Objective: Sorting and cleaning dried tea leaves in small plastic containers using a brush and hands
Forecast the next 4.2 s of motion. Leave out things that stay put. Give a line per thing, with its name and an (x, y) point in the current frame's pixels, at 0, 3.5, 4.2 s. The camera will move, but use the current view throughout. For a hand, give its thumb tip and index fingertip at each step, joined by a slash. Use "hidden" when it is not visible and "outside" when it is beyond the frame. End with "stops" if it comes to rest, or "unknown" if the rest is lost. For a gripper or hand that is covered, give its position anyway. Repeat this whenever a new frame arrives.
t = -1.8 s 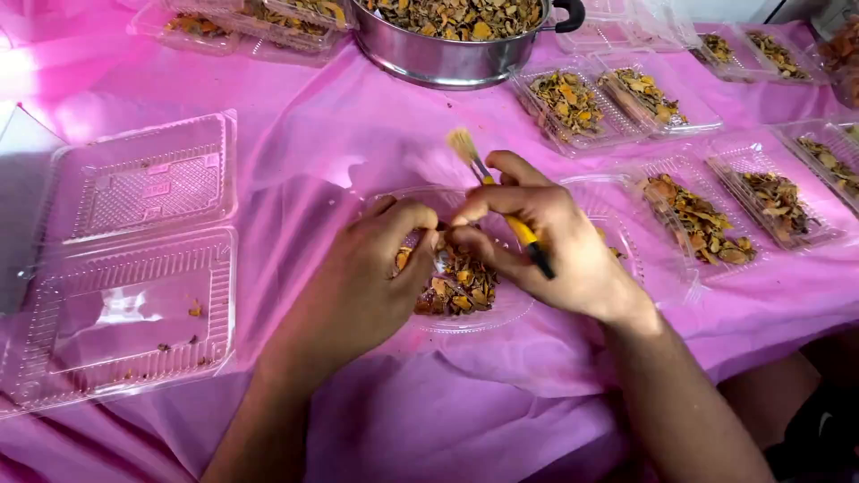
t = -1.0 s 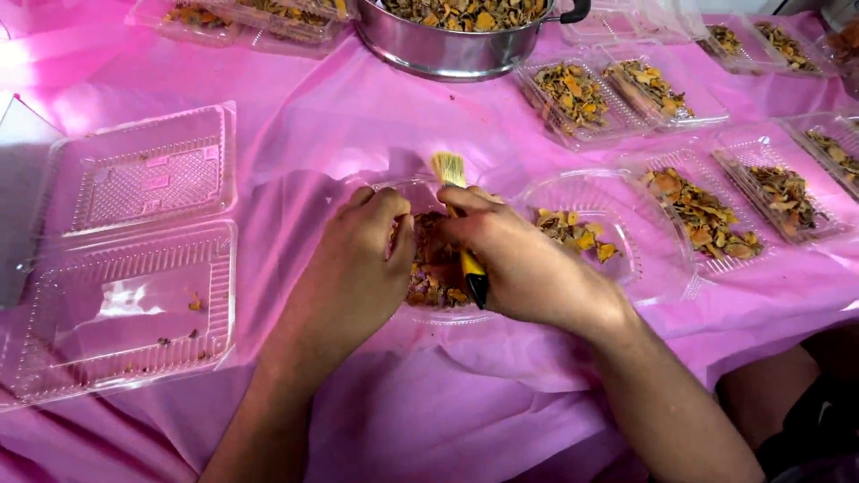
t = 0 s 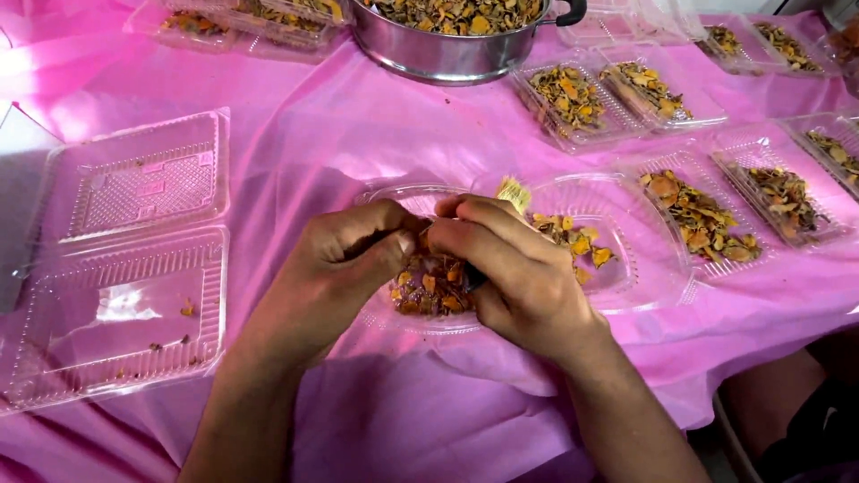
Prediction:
yellow-handled paintbrush: (497, 231) (638, 293) (524, 299)
orange-brown dried leaf piece: (420, 235) (424, 212) (426, 196)
left hand: (412, 238)/(417, 265) (407, 224)/(419, 238) (414, 217)/(424, 232)
right hand: (493, 243)/(435, 238) (753, 330)/(640, 247) (526, 279)/(499, 258)

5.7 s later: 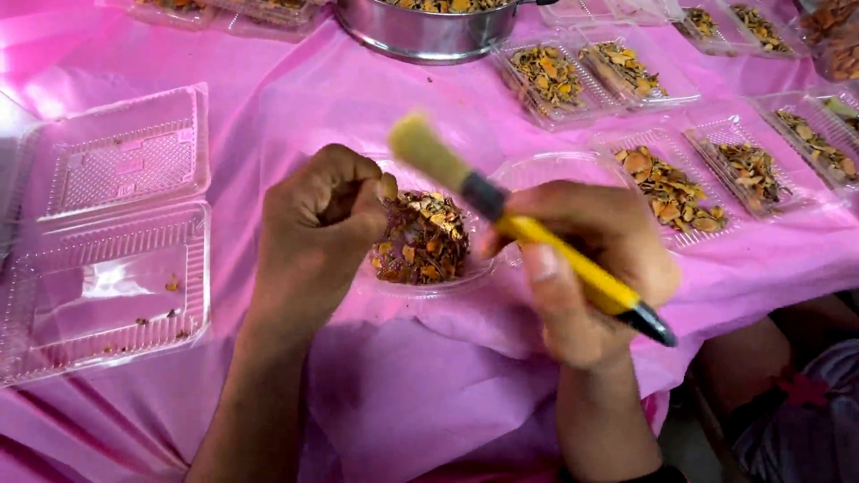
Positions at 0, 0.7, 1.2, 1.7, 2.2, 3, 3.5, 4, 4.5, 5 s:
yellow-handled paintbrush: (521, 228) (459, 178) (588, 148) (422, 202) (460, 172) (500, 253) (470, 250) (487, 251) (452, 199) (470, 194)
orange-brown dried leaf piece: (388, 186) (416, 193) hidden hidden hidden hidden hidden hidden hidden hidden
yellow dried leaf piece: hidden hidden hidden hidden (414, 208) (382, 186) (369, 181) (377, 182) (404, 201) (425, 212)
left hand: (376, 197)/(377, 214) (402, 211)/(406, 221) (357, 205)/(367, 180) (340, 213)/(364, 201) (394, 223)/(406, 228) (378, 202)/(389, 216) (371, 199)/(375, 212) (361, 202)/(370, 211) (390, 213)/(394, 230) (409, 222)/(422, 235)
right hand: (528, 244)/(523, 203) (429, 200)/(419, 185) (561, 156)/(534, 153) (419, 253)/(406, 259) (424, 214)/(420, 216) (484, 237)/(457, 221) (477, 245)/(450, 220) (474, 242)/(448, 227) (424, 225)/(414, 204) (437, 214)/(431, 205)

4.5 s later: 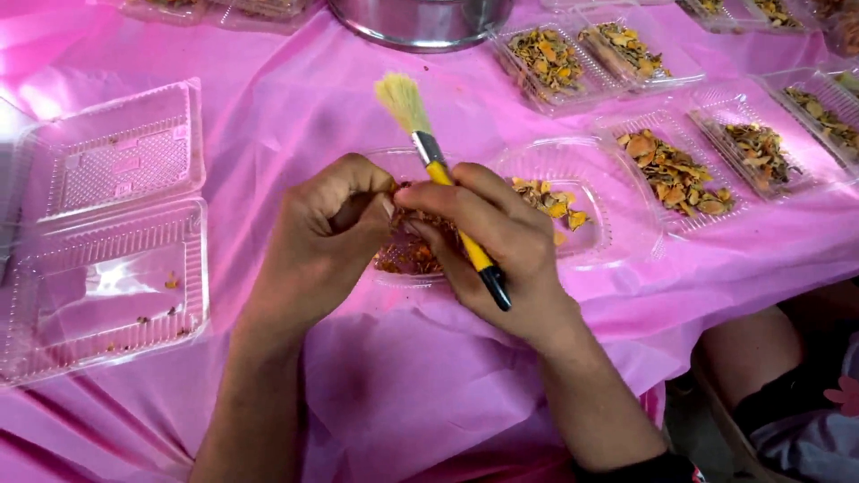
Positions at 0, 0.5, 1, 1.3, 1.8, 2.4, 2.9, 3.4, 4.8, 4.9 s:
yellow-handled paintbrush: (446, 188) (465, 182) (514, 203) (468, 239) (456, 182) (553, 158) (444, 185) (424, 181) (496, 204) (479, 211)
yellow dried leaf piece: (397, 192) (419, 202) (378, 183) (356, 164) (417, 196) hidden hidden hidden hidden hidden
left hand: (384, 204)/(388, 222) (403, 213)/(417, 225) (376, 198)/(373, 212) (347, 181)/(345, 199) (406, 202)/(412, 211) (358, 209)/(375, 195) (346, 215)/(372, 200) (345, 219)/(370, 209) (368, 197)/(367, 210) (366, 188)/(369, 203)
right hand: (418, 215)/(407, 194) (432, 203)/(425, 195) (502, 202)/(495, 168) (460, 247)/(439, 210) (422, 201)/(415, 193) (535, 184)/(480, 165) (446, 246)/(416, 252) (408, 252)/(397, 251) (518, 192)/(476, 156) (496, 224)/(465, 182)

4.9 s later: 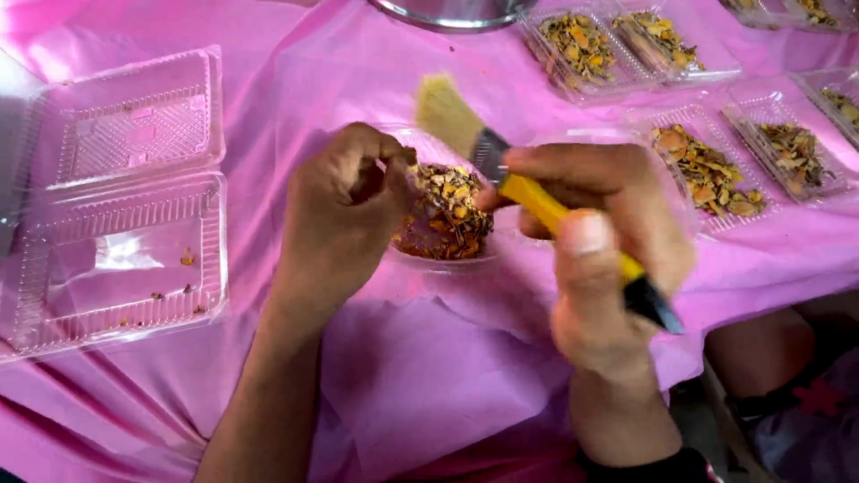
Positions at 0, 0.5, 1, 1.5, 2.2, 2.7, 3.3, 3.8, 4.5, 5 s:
yellow-handled paintbrush: (540, 201) (520, 235) (505, 159) (499, 176) (534, 210) (514, 176) (512, 154) (486, 143) (495, 179) (528, 239)
brown dried leaf piece: (408, 157) (403, 154) (428, 177) (451, 185) (405, 157) (458, 190) hidden hidden hidden hidden
yellow dried leaf piece: hidden hidden hidden hidden hidden hidden hidden hidden (422, 194) (399, 178)
left hand: (400, 171)/(405, 188) (393, 168)/(400, 188) (420, 180)/(421, 202) (435, 202)/(443, 208) (396, 174)/(399, 193) (441, 210)/(455, 218) (381, 189)/(401, 176) (392, 187)/(407, 181) (412, 198)/(410, 215) (391, 192)/(384, 208)
right hand: (568, 216)/(519, 169) (535, 230)/(485, 204) (469, 191)/(461, 163) (466, 189)/(453, 186) (525, 240)/(511, 188) (470, 191)/(476, 188) (523, 211)/(449, 177) (445, 181)/(424, 179) (454, 183)/(437, 169) (527, 244)/(497, 213)

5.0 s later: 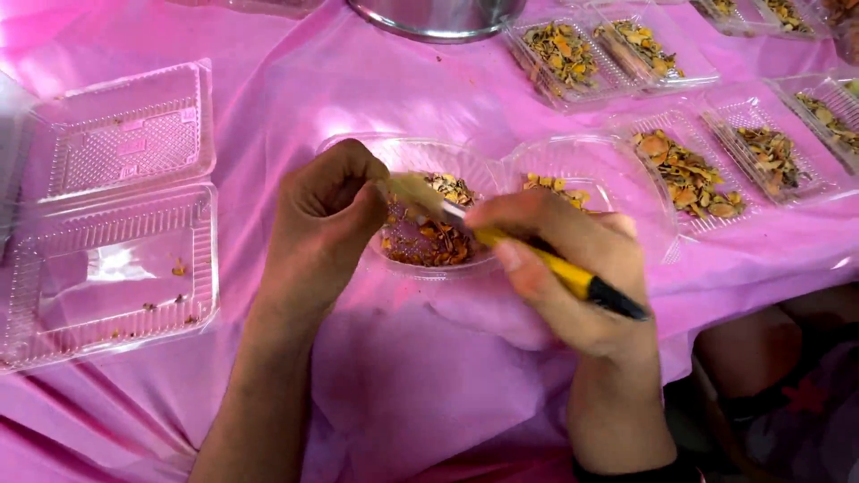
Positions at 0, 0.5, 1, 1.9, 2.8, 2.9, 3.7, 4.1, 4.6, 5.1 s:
yellow-handled paintbrush: (507, 243) (490, 257) (470, 187) (482, 191) (543, 191) (494, 178) (515, 180) (474, 162) (482, 175) (519, 168)
yellow dried leaf piece: (384, 185) (376, 178) (409, 200) (427, 196) (403, 177) (426, 194) hidden hidden hidden hidden
left hand: (376, 199)/(369, 215) (366, 191)/(364, 208) (395, 207)/(395, 218) (416, 204)/(419, 217) (397, 184)/(395, 203) (414, 203)/(421, 210) (359, 205)/(385, 192) (358, 208)/(388, 199) (371, 196)/(391, 189) (411, 207)/(424, 208)
right hand: (506, 248)/(478, 218) (504, 264)/(475, 232) (420, 210)/(427, 195) (445, 200)/(449, 199) (539, 212)/(501, 199) (475, 193)/(454, 176) (502, 205)/(454, 201) (483, 227)/(422, 215) (446, 217)/(440, 212) (452, 180)/(460, 179)

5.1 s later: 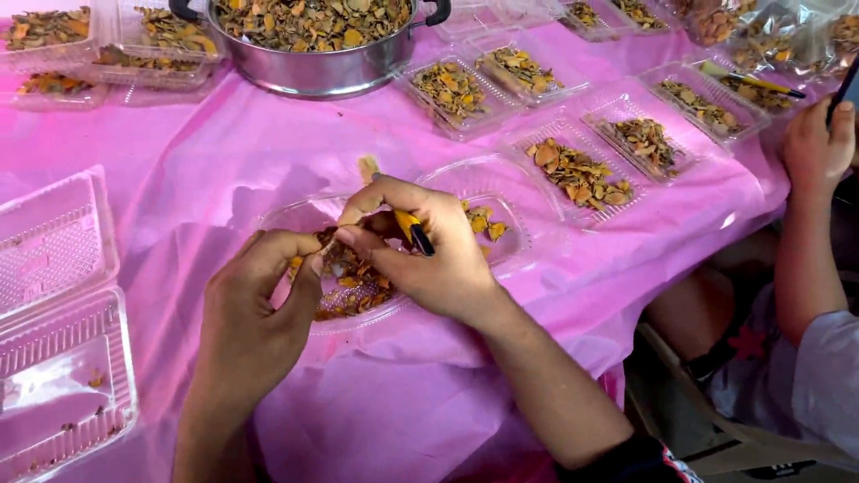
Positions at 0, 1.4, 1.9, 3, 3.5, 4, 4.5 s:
yellow-handled paintbrush: (399, 208) (396, 240) (378, 269) (370, 288) (381, 264) (371, 223) (393, 259)
thin dried leaf stem: (327, 246) (297, 221) (285, 221) (281, 244) (291, 239) (315, 244) (305, 242)
left hand: (314, 262)/(329, 260) (277, 246)/(280, 275) (271, 242)/(281, 263) (278, 252)/(287, 271) (281, 258)/(286, 278) (301, 260)/(306, 283) (294, 259)/(298, 283)
right hand: (341, 231)/(345, 230) (407, 245)/(375, 222) (368, 267)/(371, 252) (360, 277)/(355, 272) (366, 252)/(364, 249) (348, 249)/(332, 219) (388, 263)/(367, 228)

